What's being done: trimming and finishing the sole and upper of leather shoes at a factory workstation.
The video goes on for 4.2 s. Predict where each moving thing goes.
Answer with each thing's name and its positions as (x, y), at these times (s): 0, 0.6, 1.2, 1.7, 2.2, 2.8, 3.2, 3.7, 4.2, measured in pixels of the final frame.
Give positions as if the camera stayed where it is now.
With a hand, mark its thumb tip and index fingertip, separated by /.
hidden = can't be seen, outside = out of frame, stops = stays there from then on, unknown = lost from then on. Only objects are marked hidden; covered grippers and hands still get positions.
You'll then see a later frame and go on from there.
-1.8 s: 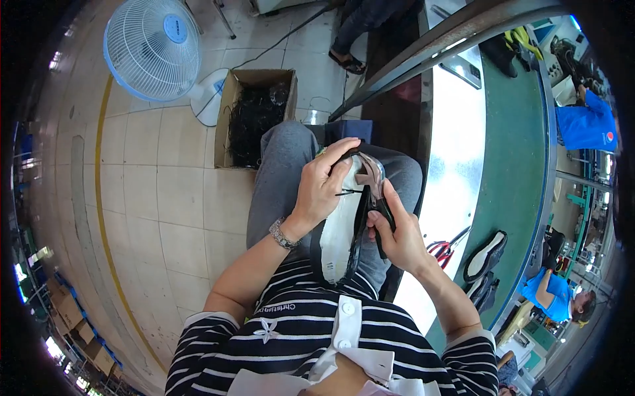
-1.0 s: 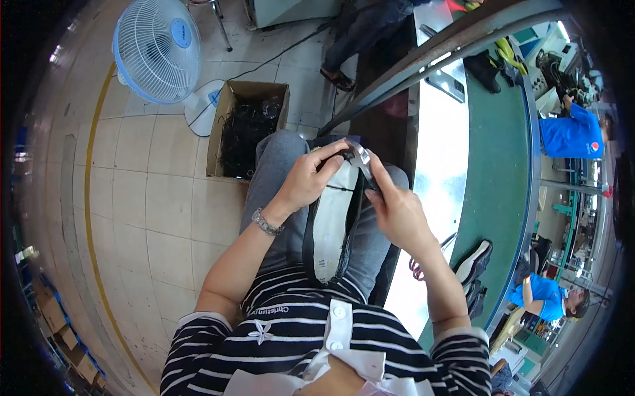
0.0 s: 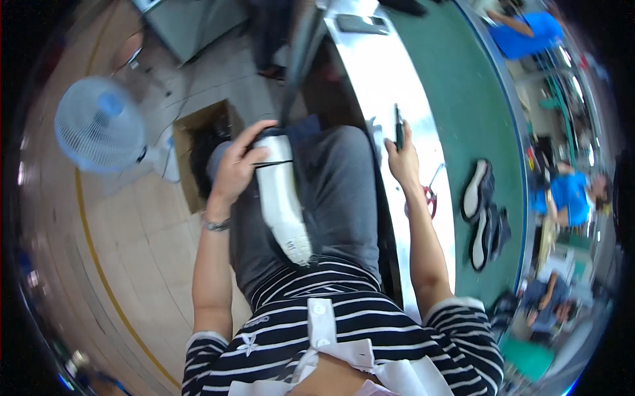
black leather ankle boot with white insole: (283, 198) (291, 202) (293, 202) (292, 198) (292, 198) (309, 192) (307, 192) (294, 199) (319, 177)
lasting pliers with green handles: (399, 129) (407, 153) (407, 153) (407, 153) (407, 153) (397, 138) (370, 153) (294, 127) (349, 101)
red-handled scissors: (429, 195) (427, 206) (314, 227) (393, 218) (429, 199) stops
short black string: (274, 163) (274, 163) (282, 168) (253, 163) hidden hidden hidden hidden hidden
left hand: (266, 152)/(274, 125) (271, 152)/(267, 126) (283, 175)/(279, 166) (262, 168)/(263, 167) (152, 147)/(151, 138) (322, 195)/(319, 177) (295, 187)/(267, 164) (270, 188)/(264, 175) (331, 182)/(345, 169)
right hand: (387, 142)/(406, 121) (421, 214)/(423, 212) (349, 234)/(321, 256) (385, 218)/(382, 226) (429, 208)/(439, 202) (386, 148)/(406, 136) (381, 152)/(370, 136) (307, 139)/(291, 102) (348, 119)/(351, 88)

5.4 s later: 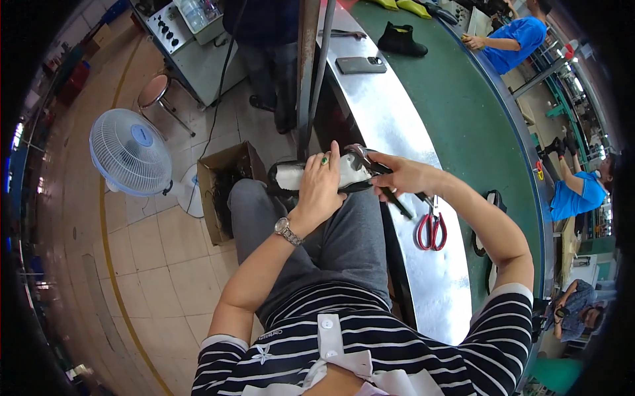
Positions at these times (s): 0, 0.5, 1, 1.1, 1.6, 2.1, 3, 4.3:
lasting pliers with green handles: (380, 176) (388, 139) (385, 158) (390, 144) (385, 157) (383, 164) (361, 161) (324, 151)
left hand: (342, 194)/(334, 143) (344, 193)/(340, 159) (345, 190)/(340, 159) (346, 189)/(342, 158) (344, 188)/(338, 158) (346, 186)/(340, 157) (316, 175)/(316, 150) (306, 189)/(296, 152)
right hand: (372, 182)/(365, 163) (384, 158)/(386, 125) (380, 164)/(378, 141) (383, 150)/(389, 125) (381, 167)/(382, 138) (381, 173)/(378, 146) (366, 173)/(358, 140) (326, 177)/(324, 136)

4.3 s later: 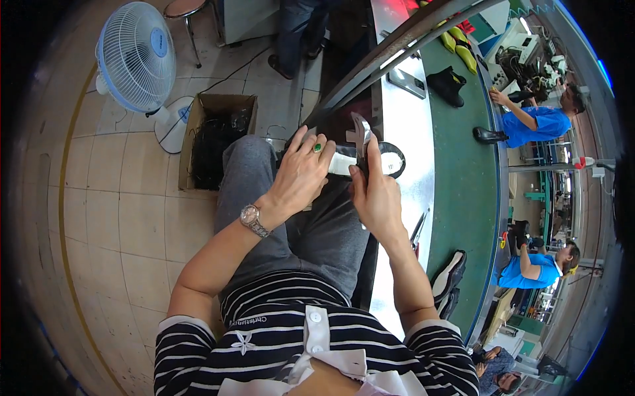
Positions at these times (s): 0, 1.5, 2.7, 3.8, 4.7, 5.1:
black leather ankle boot with white insole: (342, 158) (305, 207) (304, 207) (307, 208) stops
lasting pliers with green handles: (362, 150) (314, 224) (312, 186) (288, 216) (273, 274) (302, 252)
left hand: (321, 177)/(333, 138) (286, 222)/(286, 195) (305, 199)/(299, 171) (295, 220)/(289, 191) (304, 255)/(295, 205) (306, 271)/(294, 210)
right hand: (351, 175)/(368, 136) (335, 244)/(307, 207) (329, 195)/(314, 158) (317, 230)/(294, 188) (309, 270)/(262, 264) (324, 259)/(291, 237)

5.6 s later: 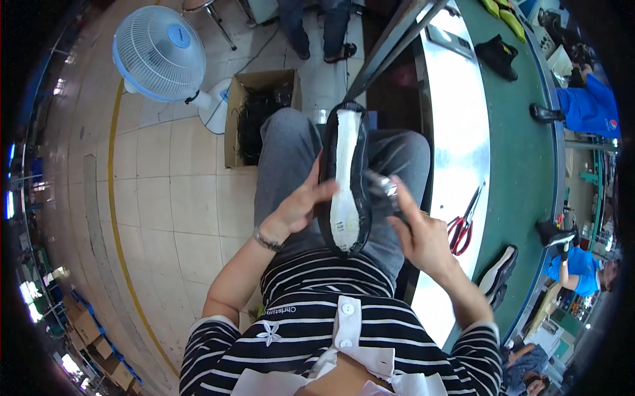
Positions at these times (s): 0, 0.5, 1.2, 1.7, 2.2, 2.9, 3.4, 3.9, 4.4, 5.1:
black leather ankle boot with white insole: (345, 178) (363, 158) (443, 180) (486, 168) (487, 165) (407, 132) (497, 173) (521, 176) stops
black leather ankle boot with white insole: (496, 56) (496, 56) (496, 56) (496, 56) (496, 56) (496, 56) (496, 56) (496, 56) (498, 76) (465, 179)
lasting pliers with green handles: (394, 201) (452, 194) stops
left hand: (343, 202)/(331, 155) (365, 224)/(344, 132) (427, 226)/(461, 140) (477, 206)/(524, 148) (479, 203)/(514, 161) (398, 162)/(411, 105) (432, 195)/(443, 151) (412, 204)/(420, 186) (414, 199)/(423, 185) (427, 221)/(455, 147)
right hand: (393, 222)/(399, 178) (449, 205)/(457, 186) (481, 255)/(497, 193) (509, 203)/(536, 167) (504, 189)/(516, 159) (432, 187)/(448, 156) (501, 191)/(499, 195) (492, 85)/(500, 82) (500, 72)/(503, 76) (518, 140)/(509, 157)

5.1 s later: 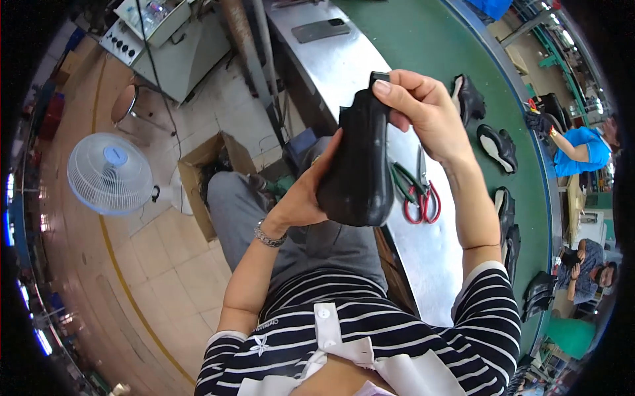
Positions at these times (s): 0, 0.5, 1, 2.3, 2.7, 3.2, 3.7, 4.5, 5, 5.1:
black leather ankle boot with white insole: (359, 158) (234, 217) (260, 219) (253, 217) (256, 218) (260, 220) (256, 218) stops
lasting pliers with green handles: (403, 179) (393, 167) (353, 156) (270, 170) (248, 160) (239, 154) (358, 125) (356, 158) stops
red-handled scissors: (422, 191) (422, 191) (422, 191) (422, 191) (422, 191) (422, 191) (422, 191) (390, 189) (268, 239) (271, 241)
left hand: (354, 216)/(342, 132) (248, 262)/(249, 239) (252, 197)/(259, 190) (241, 185)/(240, 166) (240, 181)/(241, 163) (238, 180)/(238, 166) (232, 183)/(243, 153) (234, 193)/(218, 167) (248, 200)/(221, 179) (251, 199)/(225, 177)
right hand: (374, 84)/(381, 107) (393, 174)/(404, 154) (358, 172)/(360, 148) (308, 190)/(283, 156) (279, 172)/(249, 136) (271, 164)/(230, 128) (359, 140)/(369, 112) (395, 213)/(391, 201) (304, 238)/(312, 269) (306, 247)/(317, 275)

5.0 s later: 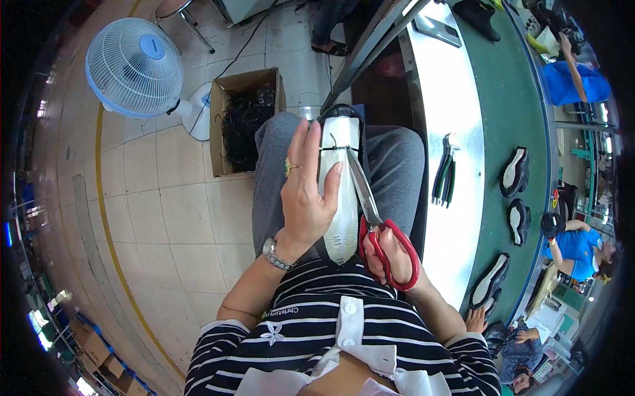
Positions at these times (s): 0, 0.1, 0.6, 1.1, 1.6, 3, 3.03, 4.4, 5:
black leather ankle boot with white insole: (339, 186) (341, 188) (344, 189) (344, 189) (381, 142) (386, 140) (386, 137) (382, 133) (383, 126)
lasting pliers with green handles: (446, 170) (446, 170) (446, 170) (449, 165) (487, 167) (501, 165) (514, 159) (462, 116) (428, 105)
red-handled scissors: (375, 223) (379, 228) (467, 219) (464, 226) stops
left hand: (338, 163)/(320, 126) (340, 163)/(326, 125) (288, 170)/(289, 153) (238, 125)/(208, 106) (421, 152)/(416, 121) (385, 167)/(404, 131) (388, 166)/(406, 130) (395, 155)/(404, 124) (372, 144)/(384, 114)
right hand: (388, 229)/(369, 257) (382, 237)/(371, 265) (456, 226)/(465, 227) (438, 158)/(455, 156) (467, 163)/(476, 145) (450, 176)/(441, 135) (453, 170)/(450, 128) (434, 152)/(442, 109) (417, 153)/(421, 107)

